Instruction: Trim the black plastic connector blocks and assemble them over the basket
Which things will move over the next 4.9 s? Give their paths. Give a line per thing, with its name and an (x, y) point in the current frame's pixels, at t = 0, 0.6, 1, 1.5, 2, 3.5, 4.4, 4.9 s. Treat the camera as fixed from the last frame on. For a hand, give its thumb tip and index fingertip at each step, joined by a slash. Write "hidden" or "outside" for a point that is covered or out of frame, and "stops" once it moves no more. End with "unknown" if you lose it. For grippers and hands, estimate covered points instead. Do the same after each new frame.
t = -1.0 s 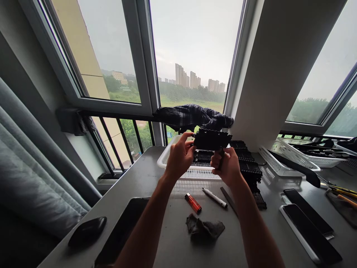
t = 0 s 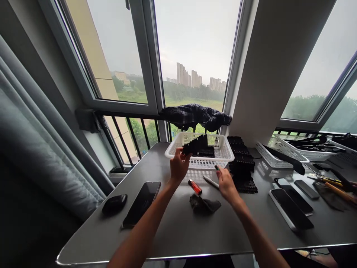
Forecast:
black plastic connector block: (195, 145) (209, 177) (216, 178) (206, 175) (203, 173) (202, 175) (204, 176) (204, 177)
flat file with yellow and black handle: (224, 182) (224, 182) (224, 182) (237, 202) (239, 196) (218, 175) (215, 177) (214, 178)
green lighter: (219, 171) (216, 197) stops
left hand: (192, 154)/(187, 152) (197, 178)/(196, 180) (202, 171)/(204, 164) (203, 175)/(197, 168) (199, 173)/(194, 167) stops
right hand: (218, 171)/(215, 167) (223, 179)/(218, 186) (221, 178)/(221, 180) (237, 205)/(237, 196) (243, 203)/(238, 201) (220, 172)/(225, 180) (217, 174)/(222, 181) (217, 174)/(223, 182)

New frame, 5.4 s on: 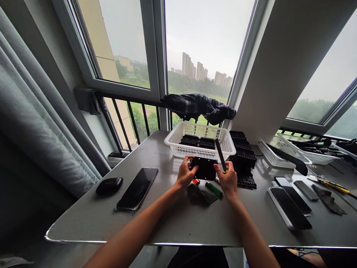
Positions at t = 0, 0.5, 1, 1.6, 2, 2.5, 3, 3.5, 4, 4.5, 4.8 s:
flat file with yellow and black handle: (224, 167) (224, 168) (221, 166) (224, 166) (215, 167) (209, 171) (213, 169) (208, 172) stops
right hand: (216, 165)/(222, 166) (217, 165)/(217, 171) (211, 170)/(213, 169) (218, 165)/(216, 168) (214, 167)/(214, 178) (208, 171)/(212, 183) (213, 168)/(215, 178) (207, 172)/(210, 184) (211, 170)/(214, 181) stops

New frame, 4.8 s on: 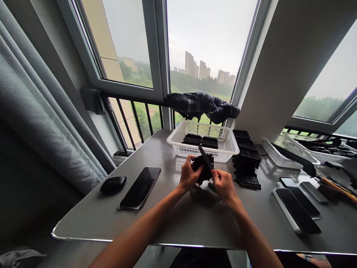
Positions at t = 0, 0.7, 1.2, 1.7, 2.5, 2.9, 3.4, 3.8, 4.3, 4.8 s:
flat file with yellow and black handle: (213, 170) (219, 171) (220, 174) (224, 170) (227, 167) (243, 166) (233, 162) (219, 169) (217, 173) (217, 172)
left hand: (204, 166)/(197, 161) (202, 163)/(194, 154) (203, 164)/(196, 157) (207, 168)/(204, 161) (208, 168)/(204, 160) (205, 167)/(201, 160) (205, 166)/(201, 160) (205, 167)/(202, 160) (209, 168)/(204, 163) (208, 169)/(205, 164)
right hand: (212, 170)/(215, 183) (212, 170)/(212, 170) (211, 172)/(211, 170) (216, 171)/(215, 171) (220, 166)/(219, 166) (238, 164)/(235, 168) (235, 163)/(228, 167) (217, 167)/(218, 173) (213, 169)/(220, 174) (213, 169)/(220, 174)

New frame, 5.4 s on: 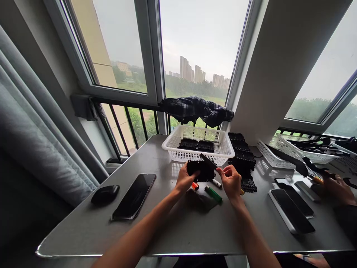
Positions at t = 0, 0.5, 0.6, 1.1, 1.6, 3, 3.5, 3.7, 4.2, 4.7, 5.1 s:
flat file with yellow and black handle: (220, 172) (226, 171) (223, 172) (217, 175) (218, 175) (214, 177) (221, 175) (223, 174) (219, 175) (214, 178) (226, 171)
right hand: (218, 169)/(223, 174) (222, 166)/(226, 173) (220, 168)/(224, 174) (215, 170)/(221, 175) (216, 170)/(221, 174) (212, 172)/(215, 176) (217, 170)/(220, 174) (220, 168)/(222, 173) (215, 170)/(217, 175) (209, 174)/(213, 178) (222, 167)/(225, 170)

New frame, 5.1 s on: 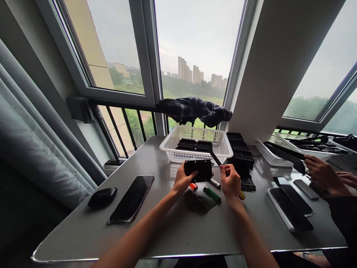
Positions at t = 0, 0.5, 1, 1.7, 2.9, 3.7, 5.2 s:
black plastic connector block: (199, 170) (201, 174) (202, 175) (204, 180) (198, 175) (197, 175) (198, 169)
flat file with yellow and black handle: (224, 170) (220, 173) (219, 173) (221, 171) (211, 178) (213, 176) (219, 173)
left hand: (198, 171)/(194, 164) (201, 175)/(197, 167) (194, 165)/(193, 163) (204, 177)/(203, 169) (200, 172)/(194, 169) (198, 171)/(193, 169) (195, 168)/(191, 166)
right hand: (220, 167)/(223, 169) (214, 169)/(216, 170) (212, 170)/(213, 172) (212, 171)/(215, 165) (207, 174)/(210, 184) (208, 173)/(210, 183) (212, 172)/(213, 170)

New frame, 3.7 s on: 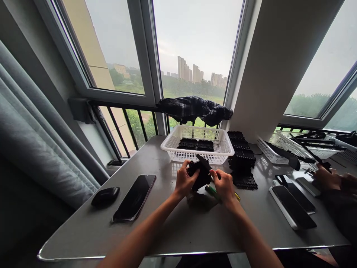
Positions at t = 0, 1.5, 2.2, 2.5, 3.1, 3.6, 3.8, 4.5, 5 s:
black plastic connector block: (199, 173) (200, 168) (205, 166) (208, 164) (203, 166) (203, 163) (203, 164) (200, 164) (196, 164)
flat file with yellow and black handle: (215, 174) (221, 172) (231, 176) (231, 177) (231, 173) (218, 178) (217, 180) (217, 181) (221, 177)
left hand: (200, 170)/(194, 167) (197, 167)/(193, 165) (196, 166)/(191, 161) (194, 166)/(198, 163) (196, 165)/(196, 161) (196, 171)/(194, 164) (197, 165)/(194, 162) (196, 165)/(192, 160) (192, 162)/(189, 160)
right hand: (210, 172)/(212, 181) (214, 170)/(215, 169) (220, 169)/(218, 166) (220, 169)/(223, 169) (224, 164)/(219, 170) (210, 176)/(213, 183) (208, 178)/(212, 181) (208, 177)/(212, 183) (213, 172)/(216, 179)

